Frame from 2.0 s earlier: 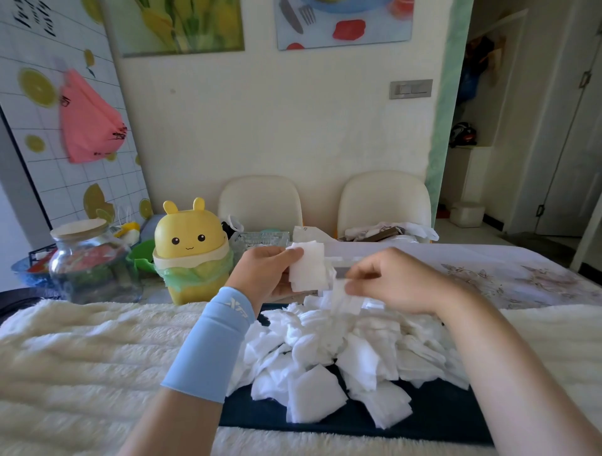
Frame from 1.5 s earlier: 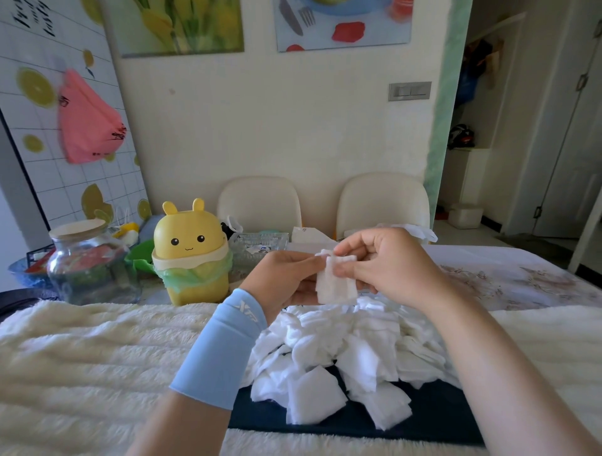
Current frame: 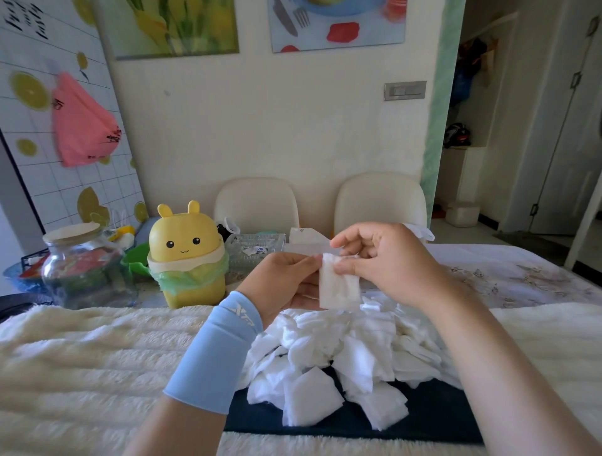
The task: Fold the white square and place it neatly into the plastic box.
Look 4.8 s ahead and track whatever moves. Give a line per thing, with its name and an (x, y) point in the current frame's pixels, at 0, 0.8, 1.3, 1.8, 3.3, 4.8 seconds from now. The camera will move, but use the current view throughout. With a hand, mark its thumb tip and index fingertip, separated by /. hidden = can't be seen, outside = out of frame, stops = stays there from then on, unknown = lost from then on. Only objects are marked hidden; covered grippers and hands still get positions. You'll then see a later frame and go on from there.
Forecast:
stack of white cotton squares: (340, 282) (336, 266) (347, 267) (332, 272) hidden hidden
stack of white cotton squares: hidden hidden hidden hidden (316, 278) (334, 271)
left hand: (318, 258)/(332, 274) (334, 280)/(329, 248) (336, 268)/(330, 255) (323, 267)/(325, 256) (307, 281)/(312, 270) (333, 277)/(329, 272)
right hand: (334, 268)/(332, 249) (344, 262)/(339, 261) (352, 269)/(358, 266) (347, 260)/(344, 269) (314, 271)/(314, 269) (343, 264)/(341, 273)

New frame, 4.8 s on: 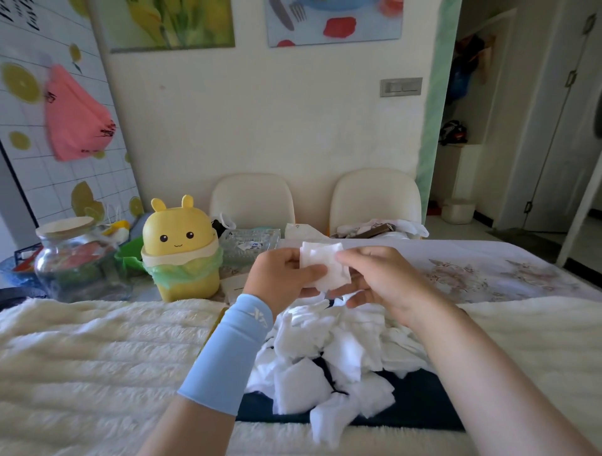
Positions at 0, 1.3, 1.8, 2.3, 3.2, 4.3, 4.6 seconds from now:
stack of white cotton squares: (325, 265) (334, 267) (335, 274) (312, 267) (323, 271) (334, 276) (311, 266)
white cotton square: hidden hidden hidden (346, 355) (340, 263) hidden hidden
left hand: (324, 271)/(320, 266) (320, 259)/(332, 267) (330, 289)/(336, 271) (305, 264)/(308, 264) (317, 264)/(323, 267) (325, 255)/(334, 267) (301, 249)/(303, 259)
right hand: (333, 258)/(332, 267) (335, 256)/(339, 260) (340, 258)/(338, 260) (340, 344)/(342, 338) (341, 269)/(338, 258) (333, 249)/(338, 245) (347, 340)/(337, 326)

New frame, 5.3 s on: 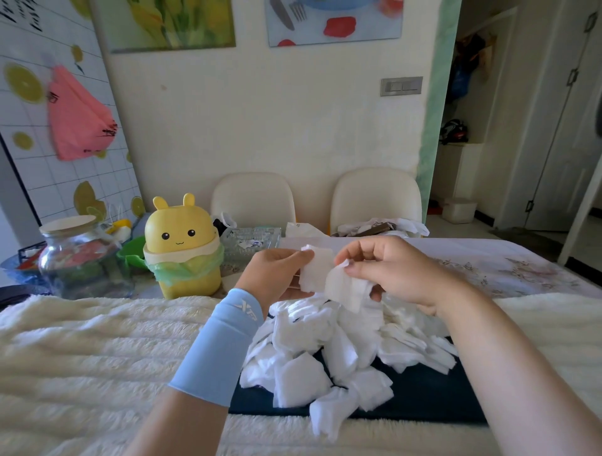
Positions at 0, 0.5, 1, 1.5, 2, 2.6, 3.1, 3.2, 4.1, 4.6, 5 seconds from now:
stack of white cotton squares: (316, 269) (339, 272) (335, 264) (337, 267) (334, 266) (345, 259) (335, 265) (334, 265) (331, 261) hidden hidden
left hand: (311, 253)/(314, 261) (328, 246)/(338, 264) (328, 261)/(335, 260) (322, 250)/(331, 257) (329, 279)/(319, 241) (335, 260)/(335, 247) (324, 268)/(326, 250) (325, 266)/(326, 248) (331, 262)/(328, 244) (310, 275)/(299, 286) (306, 295)/(307, 277)
right hand: (345, 267)/(337, 268) (333, 260)/(335, 227) (342, 246)/(345, 241) (332, 249)/(341, 226) (336, 273)/(331, 266) (350, 262)/(360, 257) (342, 252)/(343, 263) (346, 253)/(342, 263) (346, 259)/(334, 262) (324, 275)/(310, 272) (317, 275)/(314, 286)

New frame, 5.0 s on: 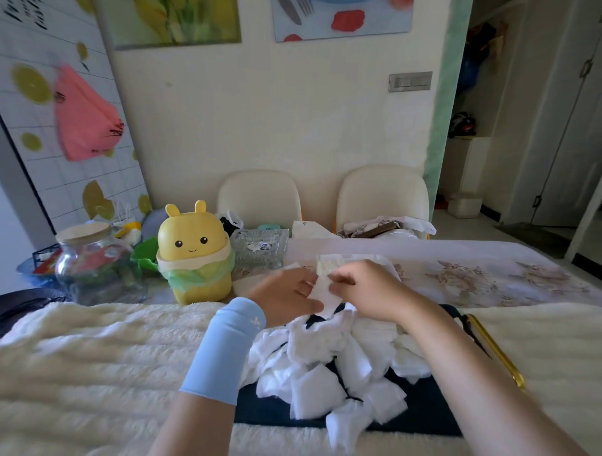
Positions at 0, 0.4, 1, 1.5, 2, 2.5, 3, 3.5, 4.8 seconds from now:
stack of white cotton squares: (325, 291) (339, 283) (336, 275) (328, 283) (330, 279) (330, 279) (323, 275) (328, 276) (339, 284)
left hand: (319, 306)/(320, 286) (335, 285)/(339, 281) (323, 263)/(334, 270) (318, 271)/(324, 278) (334, 278)/(333, 273) (337, 276)/(345, 275) (335, 280)/(332, 271) (340, 285)/(334, 275) (335, 292)/(339, 277)
right hand: (330, 286)/(327, 296) (336, 285)/(335, 264) (348, 264)/(343, 243) (342, 269)/(338, 267) (350, 269)/(338, 267) (349, 275)/(341, 264) (349, 270)/(338, 260) (343, 277)/(347, 277) (348, 269)/(350, 257)

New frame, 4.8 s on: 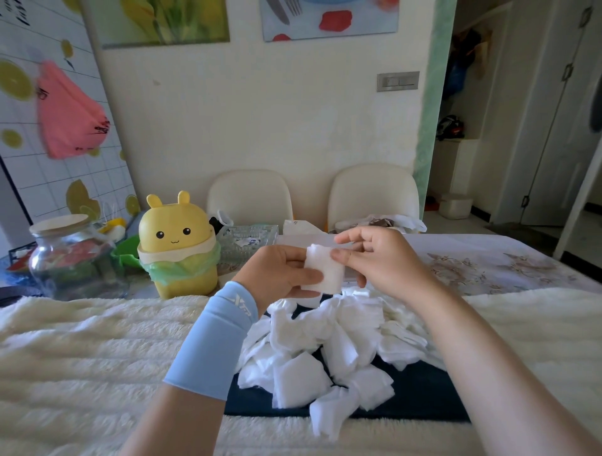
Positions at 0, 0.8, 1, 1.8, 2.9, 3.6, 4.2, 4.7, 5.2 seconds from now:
stack of white cotton squares: (324, 269) (302, 258) (306, 259) (305, 255) (343, 257) (330, 259) (345, 253) (357, 253) (338, 263)
white cotton square: hidden (317, 336) (324, 334) (345, 267) hidden hidden hidden hidden hidden
left hand: (319, 277)/(324, 262) (296, 252)/(302, 255) (299, 252)/(304, 256) (300, 249)/(301, 248) (333, 247)/(344, 255) (325, 260)/(330, 257) (339, 265)/(333, 241) (340, 249)/(343, 242) (329, 260)/(332, 260)
right hand: (332, 253)/(335, 242) (300, 314)/(321, 333) (324, 340)/(309, 315) (344, 258)/(338, 256) (342, 243)/(343, 255) (338, 250)/(345, 239) (337, 256)/(334, 251) (357, 251)/(365, 243) (333, 258)/(347, 265)

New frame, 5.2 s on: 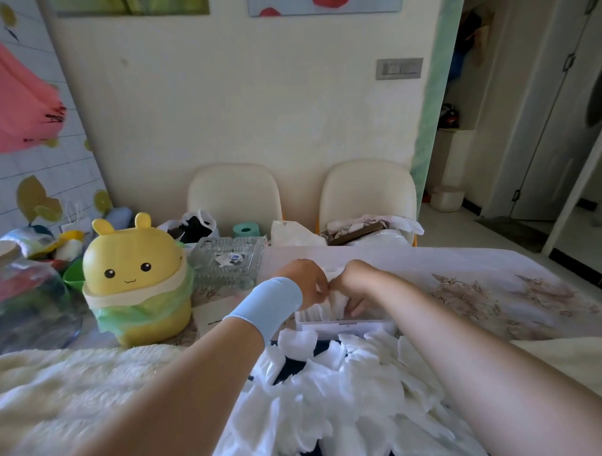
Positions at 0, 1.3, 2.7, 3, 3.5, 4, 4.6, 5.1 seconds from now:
stack of white cotton squares: hidden hidden (358, 350) (363, 333) (358, 333) (368, 338) (327, 317) (336, 323)
white cotton square: hidden hidden hidden hidden hidden hidden (369, 377) (361, 309)
left hand: (324, 294)/(328, 292) (331, 281)/(334, 284) (347, 345)/(344, 323) (351, 354)/(347, 328) (341, 325)/(356, 328) (362, 356)/(365, 328) (317, 312)/(320, 311) (326, 311)/(333, 311)
right hand: (329, 289)/(345, 297) (356, 287)/(345, 292) (364, 340)/(355, 330) (383, 293)/(377, 295) (352, 314)/(355, 307) (360, 312)/(364, 300) (381, 361)/(367, 367) (368, 315)/(358, 302)

